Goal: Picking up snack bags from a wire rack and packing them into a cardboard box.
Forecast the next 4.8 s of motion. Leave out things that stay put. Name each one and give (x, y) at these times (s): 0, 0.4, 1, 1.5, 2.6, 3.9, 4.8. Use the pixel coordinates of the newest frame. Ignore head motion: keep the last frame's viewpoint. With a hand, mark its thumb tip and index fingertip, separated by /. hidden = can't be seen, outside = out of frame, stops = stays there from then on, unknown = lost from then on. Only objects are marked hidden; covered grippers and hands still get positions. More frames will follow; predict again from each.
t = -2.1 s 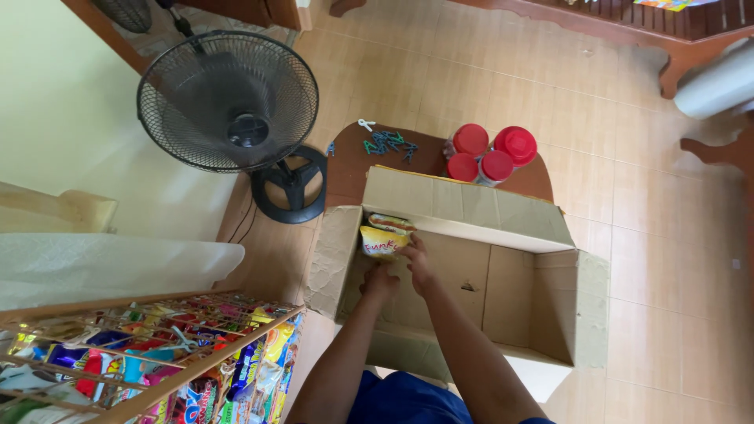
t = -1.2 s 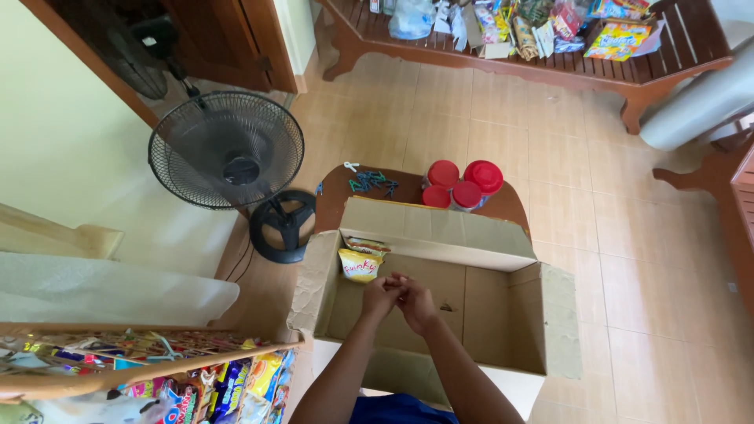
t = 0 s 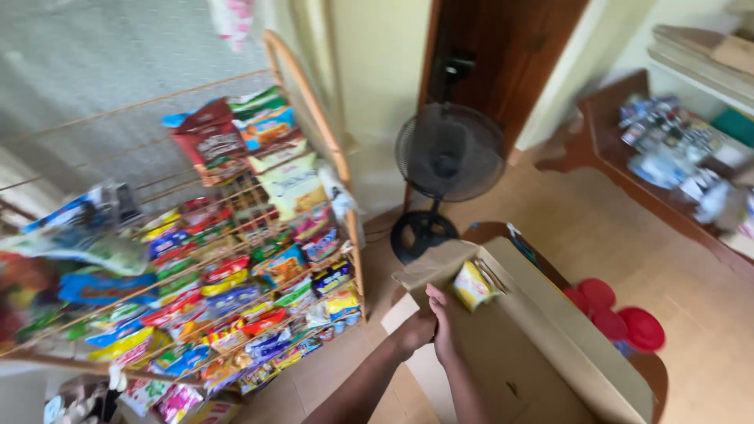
red Marty's Cracklin' bags: (212, 144) (212, 144) (205, 124) (200, 126) (164, 125) (201, 129) (516, 275)
left hand: (440, 316)/(450, 308) (290, 251)/(305, 251) (200, 133)/(158, 131) (204, 145)/(167, 139) (121, 129)/(113, 120) (166, 130)/(148, 101) (499, 249)/(501, 244)
right hand: (437, 302)/(431, 286) (295, 266)/(289, 237) (189, 190)/(191, 150) (196, 206)/(212, 161) (181, 159)/(212, 135) (201, 160)/(230, 115) (523, 290)/(538, 277)

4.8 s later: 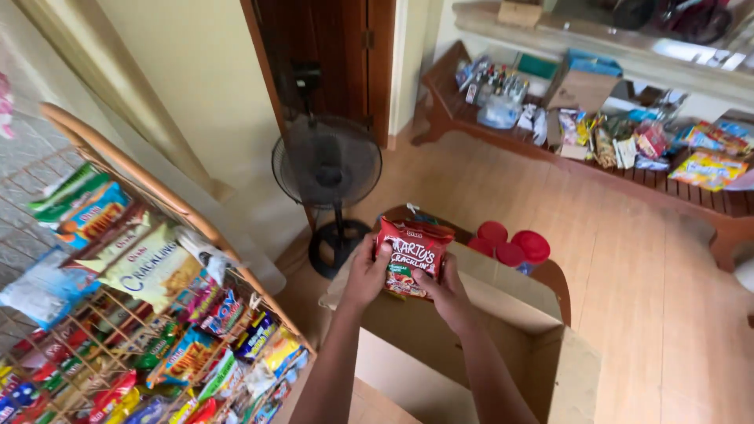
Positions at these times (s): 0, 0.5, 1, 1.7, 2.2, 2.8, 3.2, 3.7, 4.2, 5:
red Marty's Cracklin' bags: (411, 259) (397, 296) (392, 294) (387, 294) (387, 294) (383, 295) (384, 293) (380, 287) stops
left hand: (386, 244)/(388, 238) (381, 288)/(367, 286) (376, 295)/(389, 303) (368, 292)/(380, 293) (369, 288)/(384, 292) (371, 305)/(379, 305) (385, 313)/(387, 316) (402, 314)/(394, 311) (417, 308)/(419, 305) (144, 320)/(157, 310)
right hand: (419, 271)/(428, 253) (393, 308)/(403, 287) (390, 314)/(407, 298) (388, 317)/(409, 299) (389, 320)/(402, 303) (384, 319)/(415, 313) (394, 330)/(421, 322) (415, 322)/(414, 323) (424, 306)/(409, 295) (183, 345)/(170, 329)

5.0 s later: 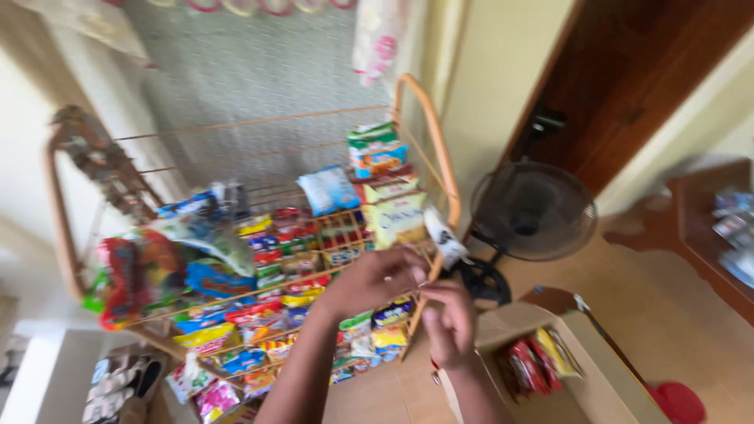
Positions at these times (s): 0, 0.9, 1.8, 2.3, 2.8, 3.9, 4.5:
blue Funky snack bag: (329, 190) (308, 190) (315, 199) (320, 211) (364, 237) (531, 399) (492, 401)
left hand: (423, 275)/(424, 272) (305, 226)/(288, 191) (280, 194)/(276, 199) (275, 193)/(284, 206) (318, 210)/(327, 210) (525, 365)/(521, 387) (503, 382)/(502, 391)
right hand: (429, 310)/(425, 292) (321, 220)/(313, 198) (318, 205)/(332, 194) (331, 191)/(320, 196) (377, 244)/(373, 220) (541, 418)/(556, 412) (506, 417)/(507, 412)

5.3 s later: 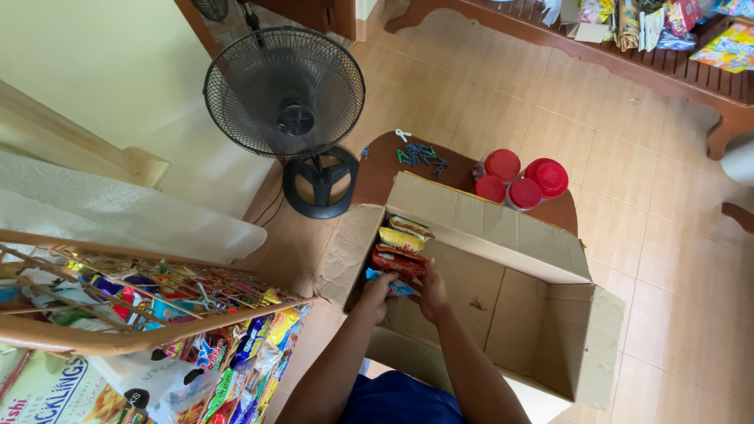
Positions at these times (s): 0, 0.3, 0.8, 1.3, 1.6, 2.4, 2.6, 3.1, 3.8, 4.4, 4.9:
blue Funky snack bag: (391, 283) (389, 285) (390, 284) (390, 284) (384, 286) (390, 286) (392, 288) (386, 292) (377, 304) stops
left hand: (395, 273)/(398, 273) (394, 273)/(395, 273) (396, 273)/(395, 278) (390, 266)/(391, 272) (379, 266)/(387, 267) (373, 272)/(381, 275) (374, 277)/(381, 279) (386, 277)/(365, 283) (418, 285)/(427, 291) (405, 320)/(433, 318) (278, 396)/(286, 400)
right hand: (432, 259)/(411, 259) (450, 247)/(438, 244) (434, 235)/(418, 233) (425, 254)/(401, 258) (432, 258)/(415, 262) (398, 291)/(399, 292) (397, 295)/(401, 291) (403, 305)/(412, 293) (468, 287)/(449, 302) (420, 324)/(404, 310) (273, 420)/(245, 401)

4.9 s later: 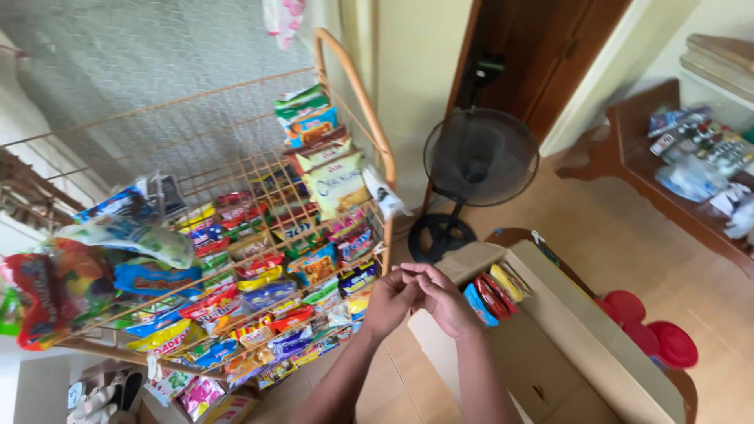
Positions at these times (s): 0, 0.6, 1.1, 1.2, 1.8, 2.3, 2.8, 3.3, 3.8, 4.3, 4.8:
cream Oishi Cracklings bag: (337, 185) (339, 184) (319, 176) (310, 178) (402, 228) (499, 274) (579, 321) (589, 331) (532, 323) (503, 315) (476, 300)
left hand: (417, 284)/(417, 292) (334, 193)/(308, 182) (304, 180)/(297, 172) (294, 183)/(290, 165) (375, 212)/(394, 204) (463, 247)/(481, 252) (529, 288)/(541, 294) (549, 316)/(555, 321) (502, 335)/(503, 336) (488, 308)/(490, 310) (471, 304)/(488, 295)
right hand: (424, 277)/(405, 268) (345, 187)/(369, 164) (335, 202)/(355, 163) (337, 204)/(360, 163) (423, 230)/(433, 222) (524, 270)/(514, 268) (585, 323)/(583, 310) (570, 356)/(583, 352) (524, 354)/(530, 349) (492, 358)/(496, 352) (468, 340)/(463, 339)

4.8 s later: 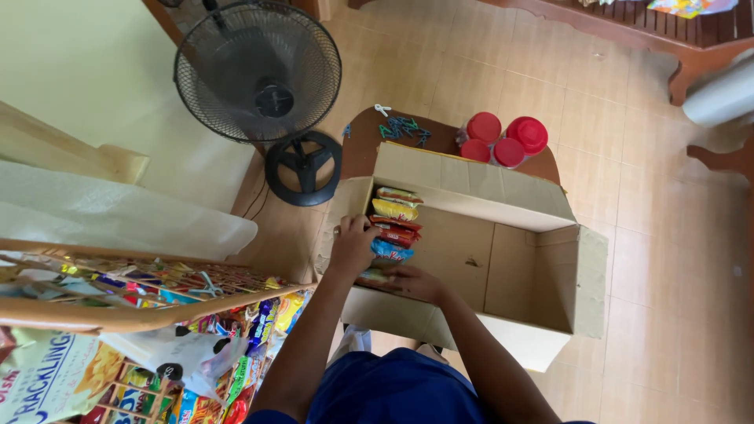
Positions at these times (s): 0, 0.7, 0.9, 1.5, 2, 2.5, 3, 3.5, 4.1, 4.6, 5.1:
cream Oishi Cracklings bag: (377, 278) (392, 283) (394, 284) (367, 289) (367, 289) (367, 289) (367, 289) (367, 289) (367, 289) (367, 289) hidden
second cream Oishi Cracklings bag: (57, 375) (57, 375) (57, 375) (57, 375) (57, 375) (57, 375) (57, 375) (57, 375) outside outside outside
left hand: (371, 253)/(379, 233) (392, 286)/(382, 276) (391, 284)/(384, 278) (385, 271)/(381, 269) (411, 261)/(407, 260) (403, 248)/(405, 245) (412, 273)/(408, 253) (317, 405)/(322, 357) outside outside outside
right hand: (390, 280)/(385, 276) (392, 266)/(395, 252) (392, 264)/(397, 251) (405, 268)/(414, 253) (414, 248)/(421, 237) (418, 248)/(412, 231) (410, 303)/(391, 259) outside outside outside outside

